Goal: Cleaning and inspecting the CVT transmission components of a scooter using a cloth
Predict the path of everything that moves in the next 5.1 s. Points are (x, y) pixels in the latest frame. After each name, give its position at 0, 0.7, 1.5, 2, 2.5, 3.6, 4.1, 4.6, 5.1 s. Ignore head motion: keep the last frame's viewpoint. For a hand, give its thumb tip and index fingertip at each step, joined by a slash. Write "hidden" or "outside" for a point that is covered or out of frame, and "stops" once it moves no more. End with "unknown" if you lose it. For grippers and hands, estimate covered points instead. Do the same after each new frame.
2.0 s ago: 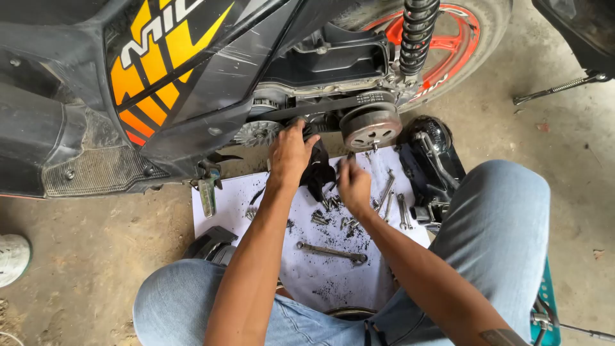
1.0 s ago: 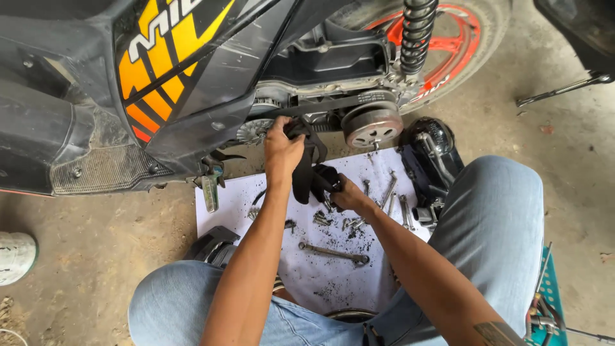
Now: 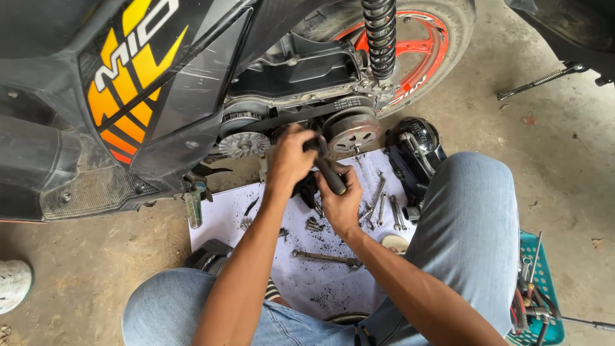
black cloth: (308, 173) (315, 149) (309, 150) (303, 148) (310, 149) (304, 179) (303, 189) (307, 156) (305, 189)
knife with dark handle: (329, 173) (319, 141) (317, 145) (316, 148) (316, 141) (317, 135) (315, 137) (320, 140) (318, 147)
left hand: (316, 149)/(319, 138) (316, 151)/(316, 133) (308, 156)/(313, 140) (311, 141)/(310, 131) (311, 152)/(307, 143) (304, 137)/(310, 140) (309, 154)/(310, 145) (308, 156)/(309, 146) (312, 157)/(312, 156)
right hand: (314, 174)/(324, 168) (311, 145)/(318, 146) (304, 158)/(313, 149) (313, 145)/(309, 139) (307, 168)/(310, 153) (306, 145)/(311, 138) (315, 156)/(314, 137) (313, 163)/(319, 138) (313, 169)/(317, 148)

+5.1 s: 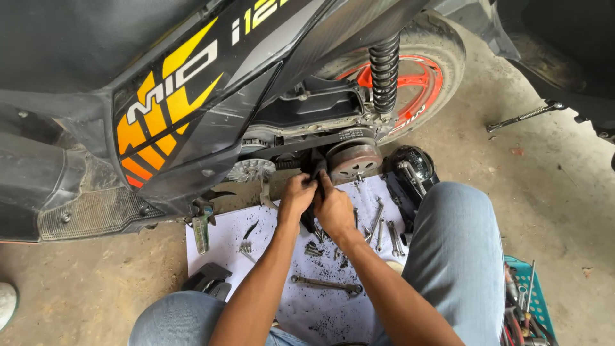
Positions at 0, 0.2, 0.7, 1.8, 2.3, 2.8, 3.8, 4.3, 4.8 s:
black cloth: (309, 213) (308, 220) (306, 219) (305, 197) (297, 197) (301, 195) (287, 207) (289, 207) (301, 190)
knife with dark handle: (321, 173) (317, 167) (317, 165) (331, 190) (328, 202) (327, 198) (309, 198) (302, 187) (325, 181)
left hand: (315, 182)/(314, 180) (310, 181)/(310, 177) (311, 173)/(311, 170) (295, 158)/(298, 163) (306, 153)/(302, 159) (313, 164)/(310, 171) (308, 169)/(294, 166) (309, 166)/(301, 169) (296, 162)/(293, 169)
right hand: (317, 194)/(320, 174) (313, 188)/(313, 168) (313, 177)/(315, 161) (334, 204)/(338, 195) (329, 215)/(331, 206) (322, 210)/(321, 196) (309, 211)/(305, 178) (298, 196)/(300, 169) (322, 184)/(321, 153)

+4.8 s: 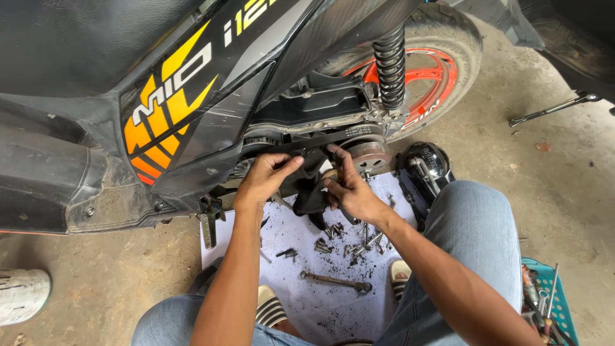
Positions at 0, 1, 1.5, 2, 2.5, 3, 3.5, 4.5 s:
black cloth: (307, 187) (318, 205) (313, 198) (311, 195) (305, 204) (292, 181) (302, 193) (308, 206)
knife with dark handle: (332, 179) (342, 212) (332, 191) (333, 212) (316, 208) hidden hidden (328, 200)
left hand: (302, 159)/(300, 166) (336, 177)/(331, 179) (327, 180)/(315, 165) (322, 185)/(324, 181) (305, 179)/(306, 179) (295, 176)/(297, 164) (294, 177)/(293, 166) (310, 193)/(308, 189)
right hand: (328, 182)/(328, 150) (326, 186)/(325, 165) (324, 182)/(319, 171) (330, 174)/(318, 187) (314, 177)/(313, 181) (313, 157)/(314, 163) (307, 159)/(310, 160) (314, 193)/(316, 196)

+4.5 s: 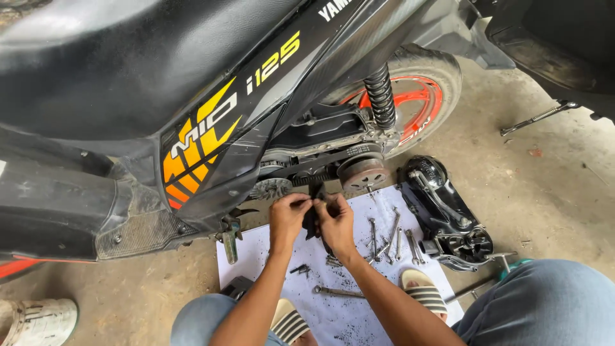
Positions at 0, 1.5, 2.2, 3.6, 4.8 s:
black cloth: (311, 214) (307, 195) (322, 193) (321, 184) (319, 191)
knife with dark handle: (330, 208) (320, 204) (333, 194) (326, 178) (322, 184)
left hand: (312, 202)/(310, 199) (317, 184)/(312, 177) (322, 189)/(323, 183) (330, 180)/(320, 174) (319, 187)/(315, 180)
right hand: (316, 202)/(319, 205) (319, 186)/(315, 205) (325, 187)/(330, 186) (315, 197)/(318, 191) (312, 194)/(318, 190)

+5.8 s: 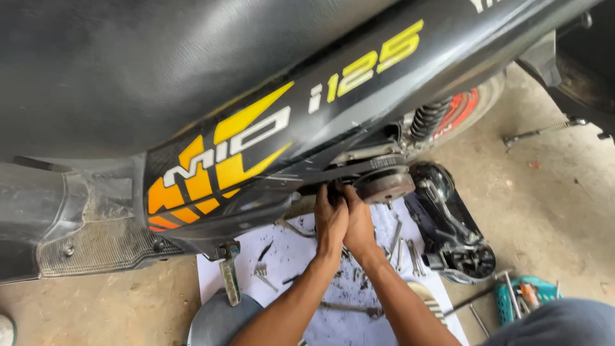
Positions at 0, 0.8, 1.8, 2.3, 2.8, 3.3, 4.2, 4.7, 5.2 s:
black cloth: (333, 195) (317, 233) (336, 195) (338, 199) (340, 205) (337, 202) (337, 227) (345, 234) (337, 229)
knife with dark handle: (340, 187) (338, 203) (348, 190) (344, 191) (347, 196) (350, 199) (356, 219) stops
left hand: (339, 201)/(332, 184) (349, 212)/(326, 192) (345, 200)/(339, 189) (348, 209)/(331, 188) (354, 212)/(336, 188) (361, 213)/(332, 190) (342, 202)/(334, 199) (352, 211)/(345, 208) (336, 205)/(324, 202)
right hand: (337, 219)/(335, 202) (326, 222)/(335, 208) (333, 193)/(336, 184) (340, 208)/(339, 195) (341, 205)/(343, 197) (344, 206)/(346, 197) (359, 222)/(352, 215) (367, 213)/(354, 209) (345, 218)/(346, 223)

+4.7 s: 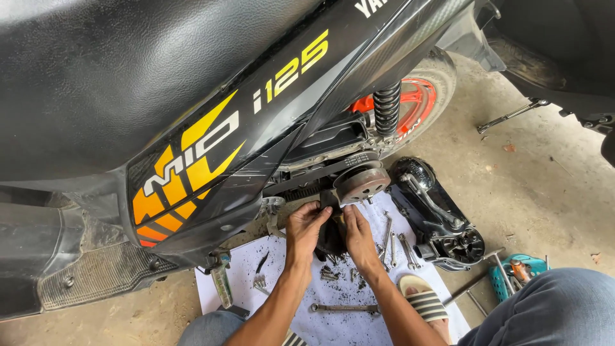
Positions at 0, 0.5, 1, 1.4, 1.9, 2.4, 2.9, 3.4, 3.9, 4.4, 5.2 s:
black cloth: (330, 232) (322, 228) (314, 210) (307, 206) (310, 206) (300, 197) (308, 195) (316, 212) (308, 200) (313, 202) (309, 198)
knife with dark handle: (339, 213) (339, 218) (324, 206) (314, 196) (317, 200) (312, 192) (316, 193) (321, 207) (314, 198) (319, 199) hidden
left hand: (333, 209)/(327, 207) (319, 206)/(307, 205) (316, 206)/(311, 200) (318, 201)/(302, 190) (318, 210)/(301, 193) (305, 203)/(288, 189) (322, 197)/(302, 182) (330, 226)/(303, 207) (314, 213)/(300, 192) (322, 214)/(301, 192) (318, 216)/(300, 190)
right hand: (347, 209)/(335, 208) (327, 216)/(330, 221) (316, 211)/(323, 209) (301, 209)/(303, 195) (315, 210)/(310, 198) (308, 212)/(302, 187) (304, 204)/(302, 192) (313, 221)/(316, 204) (306, 220)/(306, 208) (313, 210)/(311, 204) (304, 205)/(300, 195)

